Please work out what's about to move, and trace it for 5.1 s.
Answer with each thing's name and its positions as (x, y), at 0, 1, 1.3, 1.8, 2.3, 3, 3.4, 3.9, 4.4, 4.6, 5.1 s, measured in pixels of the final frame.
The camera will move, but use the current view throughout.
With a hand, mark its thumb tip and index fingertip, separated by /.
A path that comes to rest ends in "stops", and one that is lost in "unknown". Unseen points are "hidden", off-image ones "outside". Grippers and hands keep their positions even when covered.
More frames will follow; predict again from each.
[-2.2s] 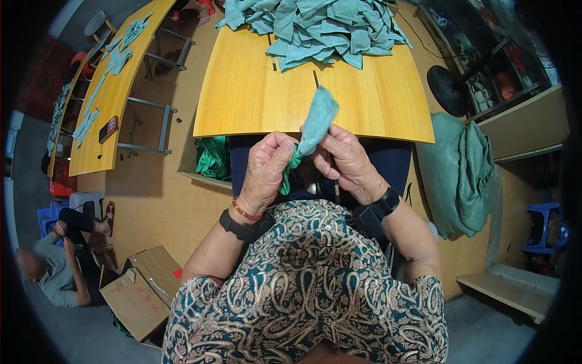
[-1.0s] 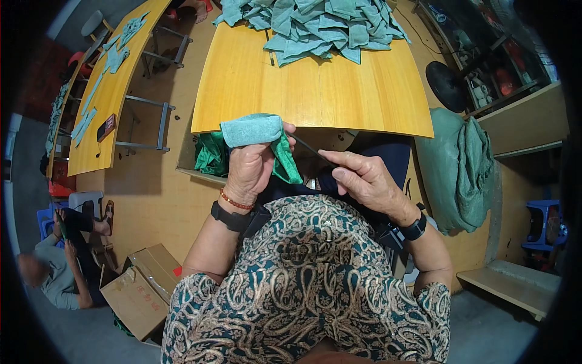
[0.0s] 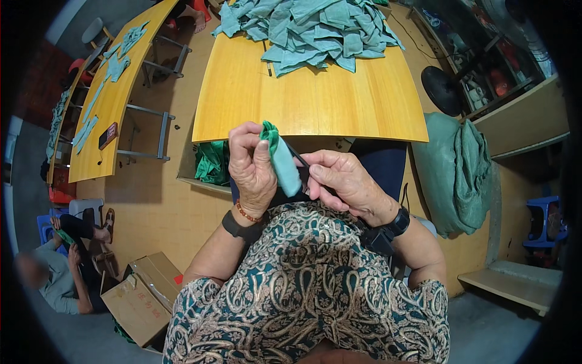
green fabric piece: (281, 159) (291, 140) (281, 134) (274, 137) (277, 140) (290, 147) (294, 151) (296, 158) (287, 154) (281, 147) (290, 147)
thin black stick: (305, 164) (307, 166) (302, 161) (306, 169) (307, 165) (311, 169) (313, 165) (321, 169) (310, 169) (314, 165) (320, 165)
left hand: (265, 139)/(263, 140) (286, 148)/(281, 149) (270, 137)/(265, 140) (264, 136)/(261, 136) (284, 148)/(279, 149) (277, 138)/(284, 134) (293, 149)/(296, 150) (290, 152)/(299, 151) (279, 140)/(286, 142) (268, 137)/(272, 138) (280, 142)/(278, 135)
right hand: (315, 167)/(298, 164) (317, 174)/(302, 166) (313, 169)/(298, 161) (323, 180)/(309, 174) (317, 171)/(305, 169) (315, 164)/(309, 164) (315, 167)/(312, 171) (327, 171)/(320, 177) (314, 172)/(309, 176) (321, 171)/(315, 175) (324, 170)/(318, 172)

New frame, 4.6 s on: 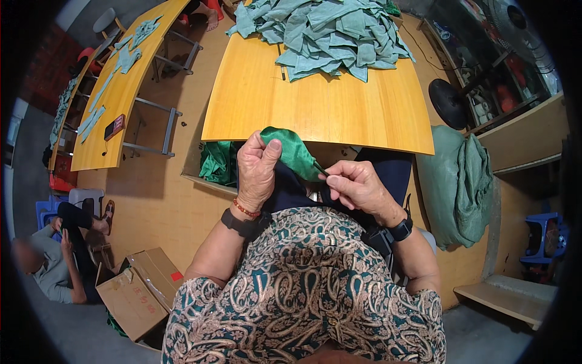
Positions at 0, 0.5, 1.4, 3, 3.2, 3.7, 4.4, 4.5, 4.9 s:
green fabric piece: (292, 151) (301, 152) (303, 158) (160, 140) (144, 150) hidden hidden hidden hidden
thin black stick: (323, 171) (328, 171) (325, 170) (328, 157) (337, 151) (340, 152) (349, 147) (343, 151) (338, 157)
left hand: (280, 141)/(284, 142) (292, 146)/(290, 139) (304, 156)/(299, 152) (146, 130)/(154, 126) (134, 139)/(137, 134) (185, 141)/(189, 142) (287, 103)/(280, 75) (296, 98)/(288, 65) (302, 72)/(301, 66)
right hand: (329, 177)/(323, 181) (333, 176)/(326, 178) (329, 176)/(324, 177) (338, 170)/(335, 173) (345, 164)/(342, 168) (350, 166)/(345, 168) (354, 164)/(347, 163) (349, 168)/(343, 166) (344, 176)/(338, 173)

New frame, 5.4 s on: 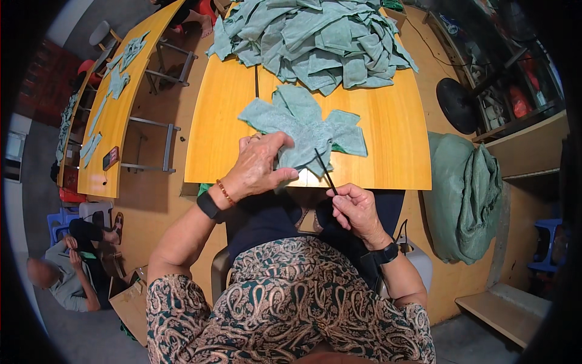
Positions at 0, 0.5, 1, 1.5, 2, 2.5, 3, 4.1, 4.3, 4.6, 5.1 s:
thin black stick: (328, 177) (339, 180) (356, 173) (333, 156) (323, 155) (324, 157) (315, 164) (312, 163) (303, 166) (323, 171) (309, 196)
green fabric piece: (300, 153) (306, 153) (290, 154) (289, 174) (289, 176) (301, 169) (296, 188) (286, 173) (282, 171) (276, 182) (268, 183)
left hand: (290, 169)/(287, 143) (301, 157)/(297, 140) (284, 142)/(277, 139) (278, 191)/(268, 187) (277, 199)/(269, 192) (293, 188)/(288, 177) (287, 183)/(291, 185) (290, 187)/(287, 178) (286, 183)/(287, 168) (272, 178)/(275, 158) (265, 172)/(262, 156)
right hand: (336, 197)/(330, 195) (343, 199)/(337, 195) (350, 187)/(342, 186) (317, 159)/(311, 155) (308, 165)/(308, 164) (306, 175)/(306, 174) (296, 187)/(300, 181) (294, 189)/(295, 182) (288, 196)/(291, 191) (322, 191)/(313, 185) (324, 209)/(312, 197)

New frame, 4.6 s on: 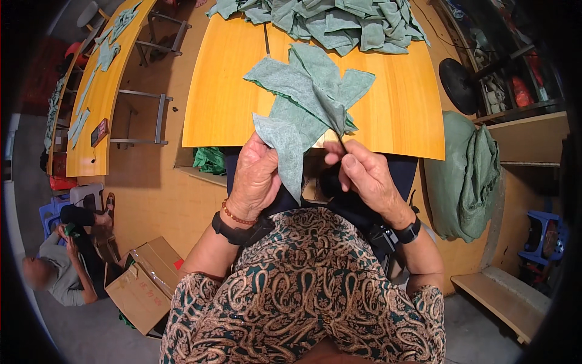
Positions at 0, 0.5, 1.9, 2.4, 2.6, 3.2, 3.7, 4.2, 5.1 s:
thin black stick: (339, 138) (322, 167) (309, 177) (306, 170) (308, 174) (314, 183) (315, 165) (310, 175) (314, 171)
green fabric piece: (286, 150) (276, 151) (305, 149) (302, 142) (308, 143) (291, 136) (291, 145) (295, 153) (288, 149)
left hand: (281, 145)/(284, 122) (273, 139)/(268, 120) (276, 131)/(302, 138) (275, 126)/(282, 131) (279, 124)/(293, 136) (267, 112)/(281, 126) (284, 122)/(298, 135) (284, 127)/(317, 136) (266, 126)/(284, 123)
right hand: (338, 161)/(327, 154) (339, 182)/(325, 168) (321, 184)/(303, 179) (317, 177)/(300, 174) (320, 178)/(300, 177) (339, 201)/(320, 194) (334, 181)/(318, 170) (322, 182)/(304, 181) (332, 181)/(315, 182)

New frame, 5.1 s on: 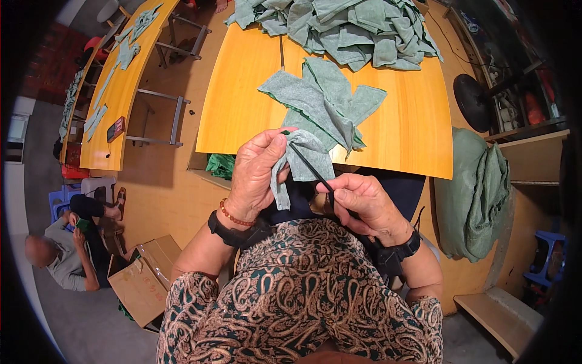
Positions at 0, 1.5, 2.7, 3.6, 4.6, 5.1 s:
thin black stick: (322, 180) (324, 179) (328, 180) (311, 177) (301, 169) (312, 178)
green fabric piece: (299, 157) (297, 160) (283, 161) (286, 161) (271, 154) (273, 158)
left hand: (279, 134)/(296, 132) (285, 141)/(292, 138) (278, 146)/(294, 140) (288, 151)/(308, 148) (265, 140)/(287, 138) (264, 138)/(287, 133)
right hand: (339, 191)/(322, 190) (341, 191)/(327, 194) (346, 195)/(334, 192) (320, 187)/(312, 185) (313, 176)/(305, 173) (329, 188)/(315, 183)

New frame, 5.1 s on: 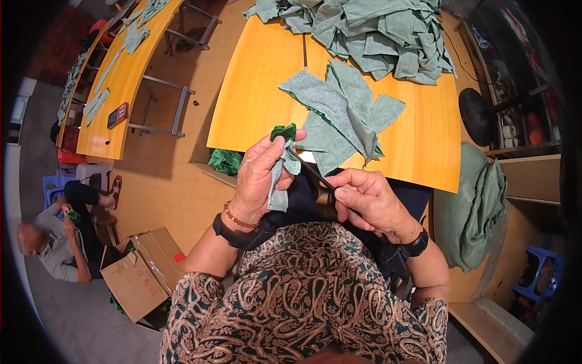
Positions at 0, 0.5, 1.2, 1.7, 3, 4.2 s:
thin black stick: (323, 180) (318, 175) (331, 183) (329, 171) (342, 184) (343, 190)
green fabric piece: (285, 157) (293, 158) (293, 149) (306, 152) (319, 153) (317, 166)
left hand: (278, 135)/(300, 132) (308, 161)/(320, 156) (284, 138)/(303, 143) (319, 163)/(331, 164) (313, 157)/(314, 152) (327, 163)/(324, 161)
right hand: (340, 192)/(326, 186) (328, 179)/(319, 179) (348, 198)/(337, 196) (336, 178)/(327, 177) (348, 191)/(335, 186) (352, 194)/(339, 194)

